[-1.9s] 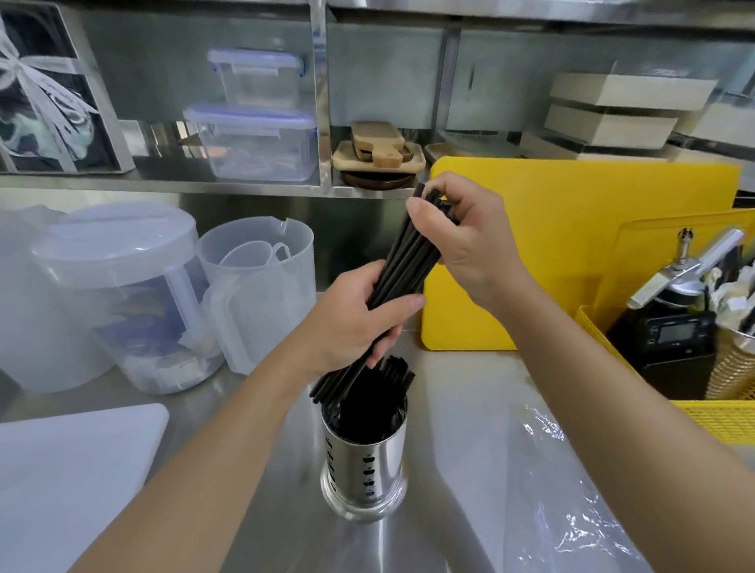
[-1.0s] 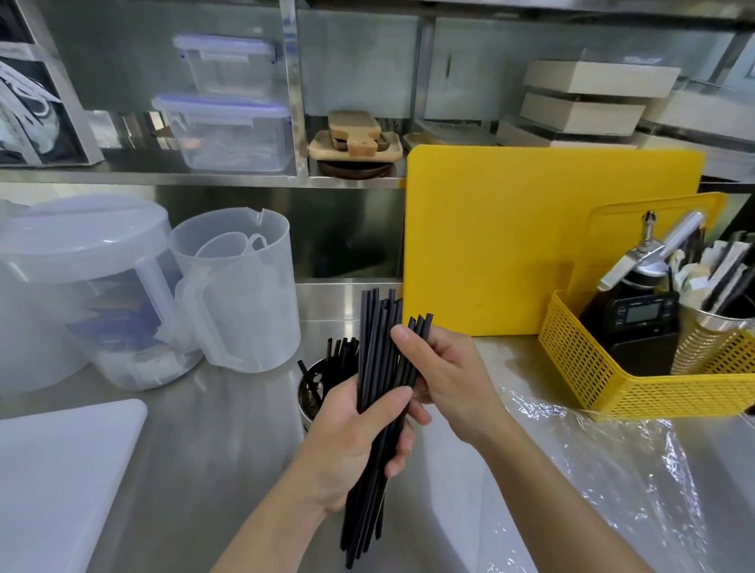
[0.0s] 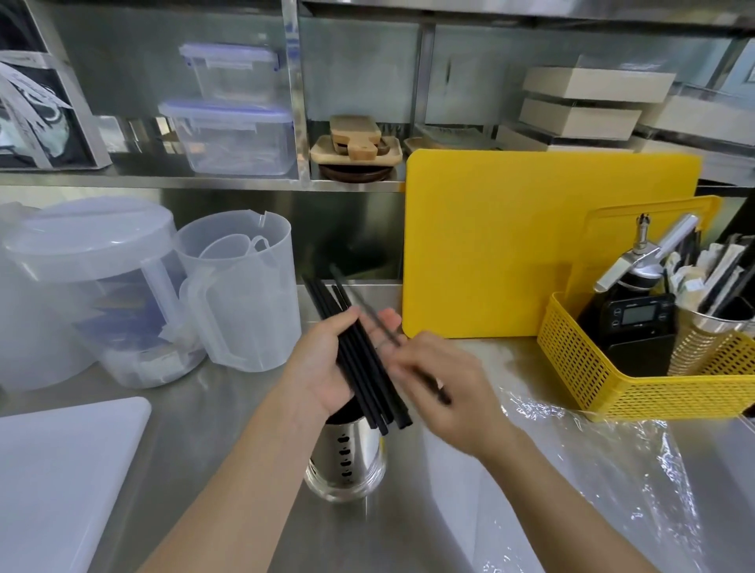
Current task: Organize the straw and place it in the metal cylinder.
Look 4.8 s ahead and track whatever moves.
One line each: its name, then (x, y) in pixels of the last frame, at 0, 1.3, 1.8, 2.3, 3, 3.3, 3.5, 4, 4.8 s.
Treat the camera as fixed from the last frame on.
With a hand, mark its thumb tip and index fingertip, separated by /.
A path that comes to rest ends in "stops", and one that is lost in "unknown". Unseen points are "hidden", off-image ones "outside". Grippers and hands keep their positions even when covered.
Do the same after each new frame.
bundle of black straws: (359, 354) (381, 387) (360, 401) (342, 398) (351, 395) (327, 375) (339, 375) (342, 393) (335, 386)
small bunch of black straws: hidden (426, 383) (420, 352) (442, 355) (459, 354) (447, 339) (437, 370) (396, 393) (437, 389)
left hand: (366, 309)/(388, 314) (425, 362)/(432, 358) (398, 363)/(413, 371) (381, 341)/(396, 378) (396, 353)/(394, 366) (355, 335)/(362, 345) (366, 334)/(375, 344) (370, 343)/(378, 354) (366, 344)/(377, 352)
right hand: (396, 355)/(385, 360) (419, 301)/(407, 322) (398, 347)/(375, 338) (390, 344)/(384, 345) (417, 331)/(403, 322) (437, 332)/(446, 340) (408, 343)/(403, 351) (366, 370)/(349, 363) (440, 309)/(436, 321)

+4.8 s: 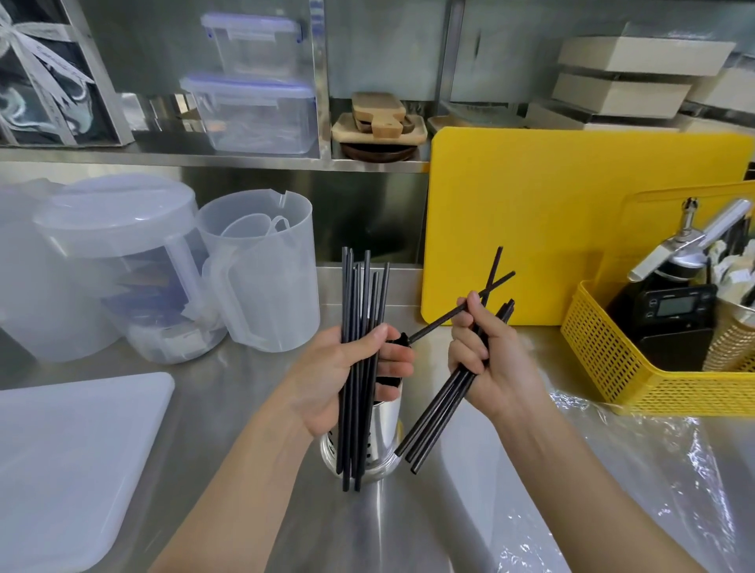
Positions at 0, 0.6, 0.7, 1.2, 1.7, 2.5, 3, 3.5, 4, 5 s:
bundle of black straws: (359, 369) (364, 378) (358, 378) (350, 373) (359, 366) (353, 381) (366, 357) (361, 349) (385, 383) (329, 383)
small bunch of black straws: (462, 376) (459, 386) (459, 386) (481, 342) (457, 372) (443, 356) (445, 371) (442, 381) (494, 314) (547, 306)
left hand: (390, 328)/(402, 336) (401, 345)/(410, 349) (396, 345)/(404, 344) (389, 341)/(402, 343) (394, 329)/(409, 335) (394, 345)/(405, 359) (392, 315)/(410, 301) (385, 311)/(398, 309) (422, 361)/(453, 364) (360, 332)/(352, 343)
right hand: (468, 293)/(464, 306) (442, 312)/(443, 324) (445, 312)/(443, 329) (445, 337)/(440, 324) (414, 311)/(434, 351) (427, 342)/(410, 351) (406, 339)/(405, 361) (400, 341)/(408, 369) (439, 263)/(439, 265) (542, 240)/(531, 247)

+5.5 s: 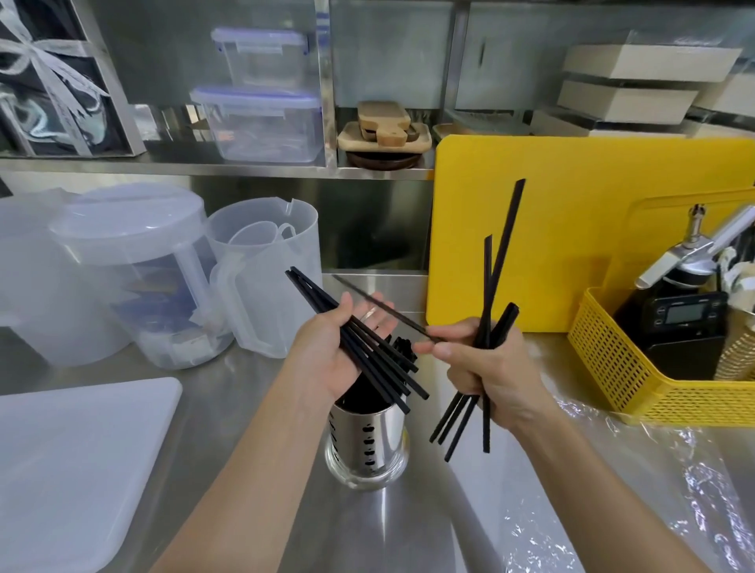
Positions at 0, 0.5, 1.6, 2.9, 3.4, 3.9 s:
bundle of black straws: (357, 340) (367, 373) (381, 424) (352, 327) (347, 326) (370, 358)
small bunch of black straws: (484, 360) (485, 352) (503, 309) (430, 339) (425, 371) (484, 323)
left hand: (357, 296)/(389, 298) (368, 297)/(419, 317) (426, 391)/(456, 416) (340, 257)/(370, 272) (338, 272)/(344, 281) (396, 302)/(412, 321)
right hand: (426, 353)/(425, 339) (455, 299)/(439, 317) (436, 328)/(451, 339) (414, 332)/(418, 340) (402, 366)/(413, 375) (440, 272)/(436, 279)

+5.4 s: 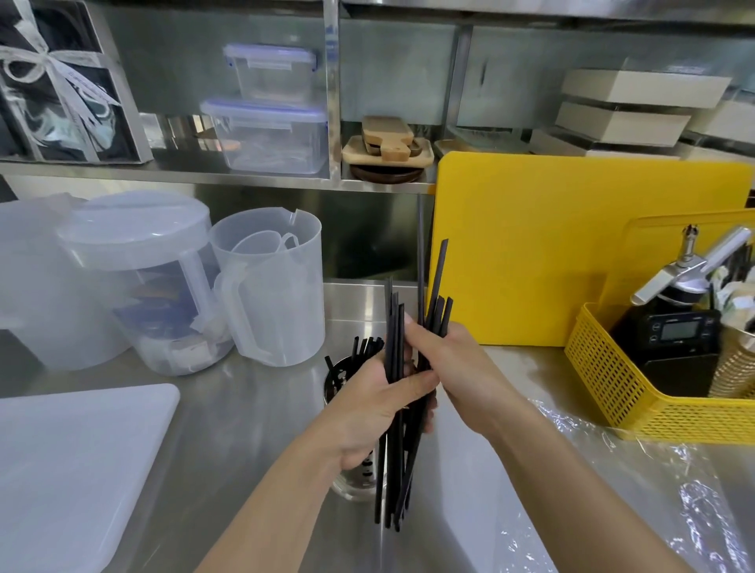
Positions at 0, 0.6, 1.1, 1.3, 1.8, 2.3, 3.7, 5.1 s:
bundle of black straws: (403, 408) (342, 314) (392, 283) (399, 294) (403, 314) (413, 354) (365, 294) (379, 368)
left hand: (444, 373)/(438, 374) (369, 288)/(369, 298) (429, 265)/(426, 256) (440, 282)/(431, 262) (443, 281)/(434, 291) (456, 337)/(444, 343) (394, 245)/(386, 266) (372, 352)/(368, 299)
right hand: (395, 311)/(384, 344) (438, 329)/(410, 345) (415, 362)/(403, 345) (416, 363)/(404, 346) (410, 361)/(401, 356) (468, 137)/(502, 96) (452, 294)/(411, 303) (356, 330)/(368, 323)

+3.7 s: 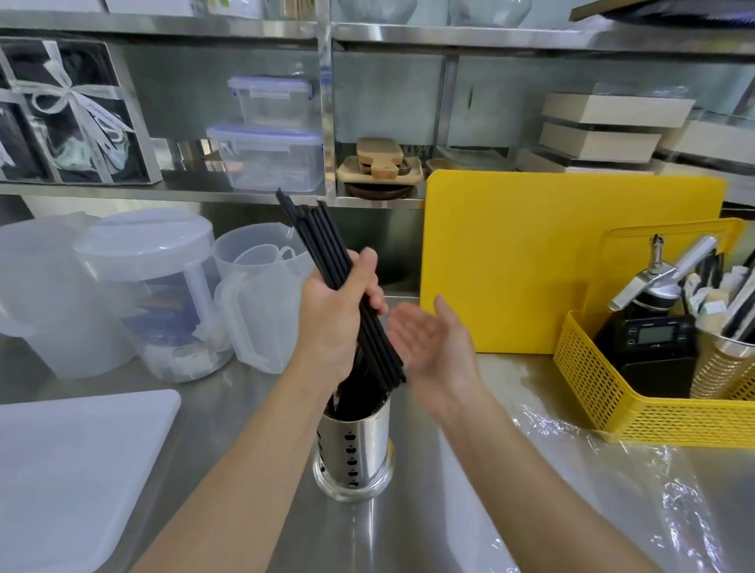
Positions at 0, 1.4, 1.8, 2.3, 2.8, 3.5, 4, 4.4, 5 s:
bundle of black straws: (347, 295) (363, 365) (347, 382) hidden hidden hidden hidden hidden hidden
bundle of black straws: hidden hidden hidden hidden hidden (362, 371) (370, 364) (380, 320) (355, 374)
left hand: (372, 252)/(365, 270) (355, 349)/(353, 303) (346, 412)/(334, 319) (343, 375)/(347, 361) (344, 376)/(342, 375) (343, 373)/(343, 374) (344, 373)/(344, 373) (333, 322)/(325, 316) (391, 340)/(395, 342)
right hand: (430, 298)/(394, 307) (343, 331)/(352, 323) (314, 365)/(319, 351) (376, 338)/(389, 329) (339, 360)/(352, 328) (345, 337)/(357, 340) (351, 321)/(370, 330) (372, 242)/(386, 259) (333, 263)/(346, 278)

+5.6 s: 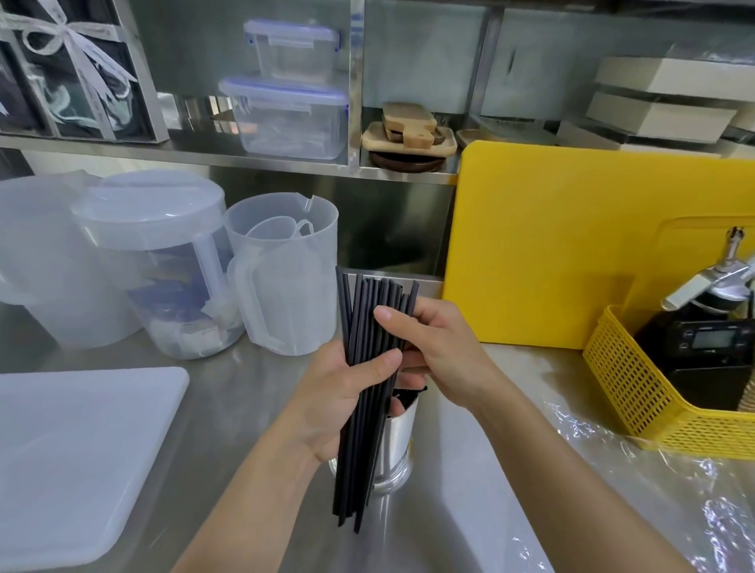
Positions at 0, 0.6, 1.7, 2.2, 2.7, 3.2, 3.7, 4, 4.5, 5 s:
bundle of black straws: (367, 396) (367, 403) (332, 399) (317, 340) (331, 352) (347, 385) (345, 403) (303, 400) (313, 345) (351, 390)
single black straw: hidden hidden (438, 278) (381, 347) (432, 308) (435, 253) (504, 246) (589, 247) (446, 327) (406, 309)
left hand: (404, 357)/(409, 338) (406, 377)/(405, 341) (366, 358)/(378, 335) (355, 299)/(364, 282) (371, 329)/(380, 309) (392, 371)/(402, 351) (389, 397)/(401, 377) (359, 379)/(363, 359) (341, 301)/(354, 281) (404, 378)/(414, 360)
right hand: (376, 310)/(369, 325) (379, 320)/(373, 330) (467, 215)/(461, 225) (381, 332)/(373, 301) (422, 321)/(410, 311) (394, 290)/(396, 293) (450, 249)/(464, 262) (526, 239)/(524, 244) (394, 361)/(393, 347) (381, 312)/(399, 339)

